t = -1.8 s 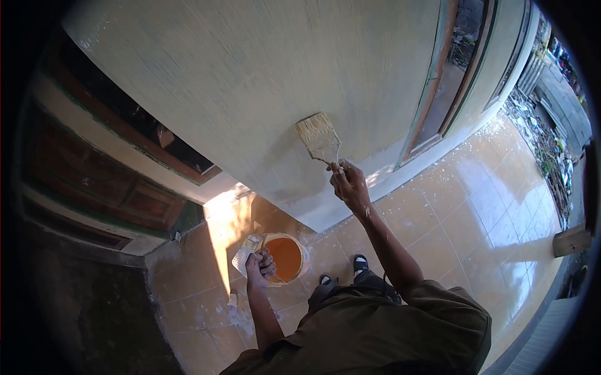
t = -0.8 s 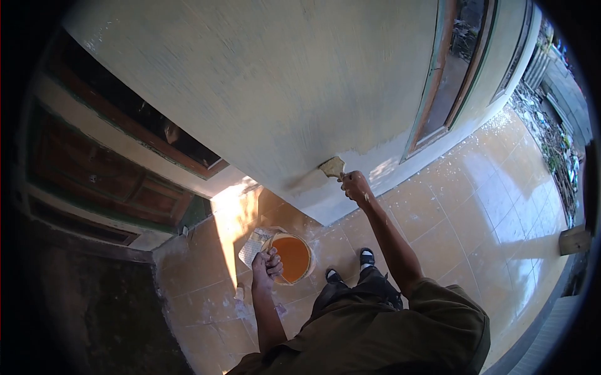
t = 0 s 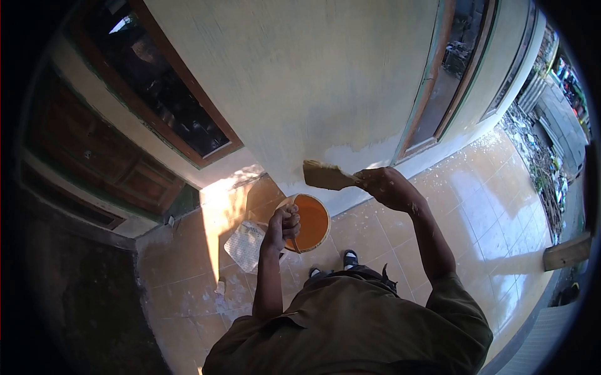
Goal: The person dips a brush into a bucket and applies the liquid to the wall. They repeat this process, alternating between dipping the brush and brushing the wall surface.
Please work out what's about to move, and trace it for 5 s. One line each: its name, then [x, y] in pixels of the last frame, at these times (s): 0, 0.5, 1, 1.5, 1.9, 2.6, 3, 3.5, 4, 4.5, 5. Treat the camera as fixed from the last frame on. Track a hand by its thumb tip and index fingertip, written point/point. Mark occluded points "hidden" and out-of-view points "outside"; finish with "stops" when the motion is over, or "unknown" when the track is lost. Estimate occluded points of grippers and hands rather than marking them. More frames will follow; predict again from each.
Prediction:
wide paint brush: [330, 177] [325, 205] hidden hidden hidden [339, 207] [339, 193] [346, 191] [350, 190] [355, 180] [353, 185]
orange paint bucket: [303, 223] [304, 211] [312, 214] [312, 212] [309, 209] [306, 205] [314, 202] [320, 194] [325, 191] [328, 187] [327, 186]
left hand: [288, 213]/[293, 212] [295, 198]/[301, 198] [302, 196]/[309, 199] [304, 193]/[312, 197] [302, 192]/[307, 194] [303, 190]/[307, 195] [307, 189]/[310, 190] [315, 181]/[318, 182] [316, 179]/[322, 176] [319, 174]/[324, 172] [319, 174]/[324, 170]
right hand: [362, 181]/[357, 178] [349, 199]/[346, 196] [327, 202]/[334, 201] [320, 202]/[320, 200] [326, 199]/[330, 198] [363, 217]/[363, 207] [363, 209]/[360, 200] [371, 208]/[367, 198] [374, 210]/[370, 200] [378, 203]/[376, 192] [376, 205]/[373, 195]

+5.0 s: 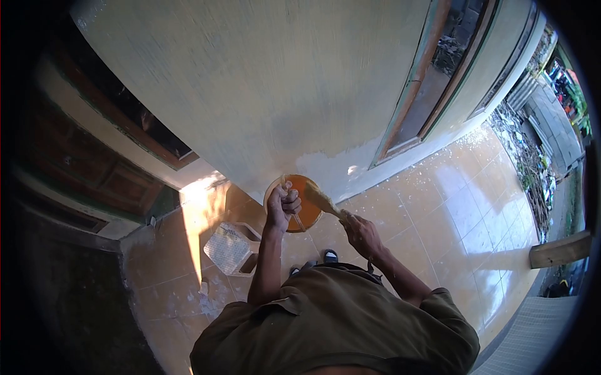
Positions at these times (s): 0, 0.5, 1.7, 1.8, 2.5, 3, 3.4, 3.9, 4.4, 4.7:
wide paint brush: [323, 202] [322, 197] [314, 176] [313, 173] [317, 167] [314, 169] [315, 167] [308, 169] [310, 176] [313, 157]
orange paint bucket: [294, 203] [290, 203] [276, 208] [274, 208] [263, 211] [265, 212] [265, 213] [267, 215] stops
left hand: [286, 191]/[291, 186] [282, 192]/[288, 188] [264, 202]/[268, 199] [262, 202]/[265, 200] [249, 207]/[252, 205] [251, 207]/[256, 205] [251, 210]/[255, 207] stops
right hand: [347, 223]/[345, 212] [345, 224]/[344, 212] [325, 193]/[321, 194] [323, 188]/[319, 189] [325, 183]/[320, 183] [319, 187]/[317, 187] [323, 183]/[320, 183] [316, 187]/[313, 188] [318, 186]/[315, 193] [324, 183]/[324, 176]

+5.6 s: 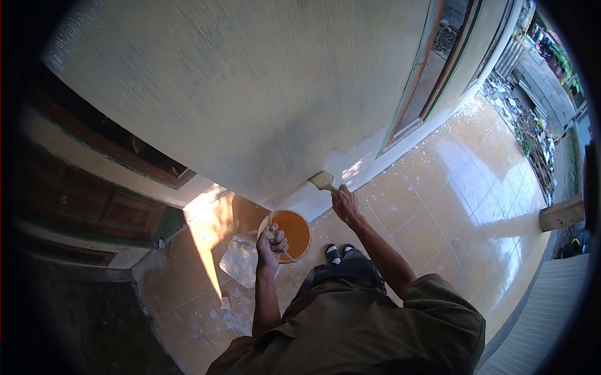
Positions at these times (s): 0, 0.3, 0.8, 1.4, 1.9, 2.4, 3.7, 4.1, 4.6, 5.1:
wide paint brush: [324, 182] [331, 158] [337, 162] [338, 167] [345, 146] [335, 176] [327, 165] [315, 182] [319, 183] [291, 115]
orange paint bucket: [285, 236] [284, 234] [289, 233] [290, 232] [292, 228] [291, 230] [285, 241] [289, 250] [278, 258] [255, 256]
left hand: [273, 233]/[275, 230] [272, 232]/[275, 228] [276, 230]/[279, 227] [278, 229]/[280, 225] [278, 227]/[281, 223] [279, 225]/[282, 223] [269, 245]/[272, 241] [269, 257]/[273, 251] [259, 261]/[262, 255] [241, 255]/[244, 251]
right hand: [334, 195]/[333, 193] [351, 182]/[348, 168] [345, 184]/[344, 179] [346, 177]/[345, 175] [354, 173]/[353, 159] [343, 185]/[343, 187] [337, 189]/[343, 178] [323, 198]/[325, 201] [326, 190]/[323, 196] [314, 153]/[319, 146]

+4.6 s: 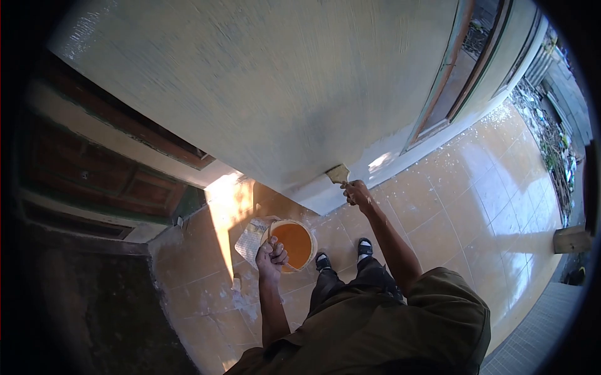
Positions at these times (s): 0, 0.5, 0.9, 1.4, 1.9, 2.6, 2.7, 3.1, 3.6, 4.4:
wide paint brush: [339, 175] [311, 108] [327, 163] [311, 209] [297, 196] [298, 200] [293, 198] [287, 186] [313, 209] [216, 165]
orange paint bucket: [289, 246] [267, 242] [262, 243] [256, 241] [249, 240] [242, 241] [243, 243] [245, 250] stops
left hand: [270, 247]/[275, 242] [254, 239]/[257, 236] [246, 240]/[249, 237] [239, 239]/[244, 237] [232, 239]/[236, 238] [228, 240]/[230, 237] [228, 241]/[231, 238] [231, 247]/[234, 246] stops
right hand: [344, 183]/[342, 189] [332, 148]/[337, 141] [334, 186]/[336, 188] [320, 223]/[321, 226] [303, 205]/[300, 208] [303, 208]/[302, 215] [300, 210]/[297, 217] [296, 205]/[292, 210] [313, 215]/[312, 222] [238, 199]/[238, 205]

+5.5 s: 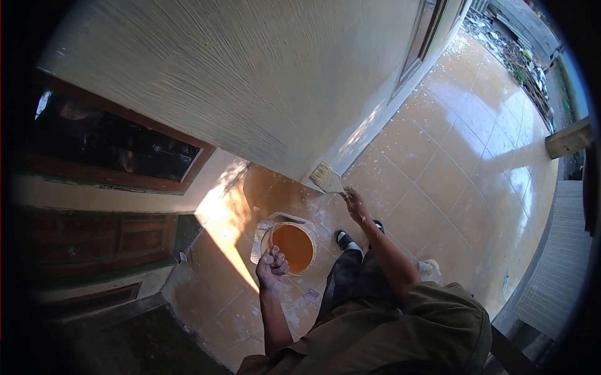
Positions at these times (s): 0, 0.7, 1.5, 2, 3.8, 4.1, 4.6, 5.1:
wide paint brush: [328, 180] [332, 183] [325, 148] [333, 181] [316, 180] [314, 173] [401, 179] [448, 149]
orange paint bucket: [289, 247] [294, 233] [292, 246] [289, 241] [283, 250] [294, 248] [338, 234] [423, 193]
left hand: [271, 257]/[274, 255] [277, 244]/[279, 241] [275, 250]/[277, 248] [270, 249]/[273, 247] [267, 255]/[269, 252] [282, 251]/[283, 247] [330, 235]/[329, 232] [416, 187]/[413, 186]
right hand: [344, 192]/[343, 190] [338, 190]/[341, 194] [342, 171]/[336, 176] [339, 187]/[342, 192] [328, 189]/[329, 196] [342, 195]/[336, 203] [411, 205]/[404, 207] [454, 172]/[456, 179]

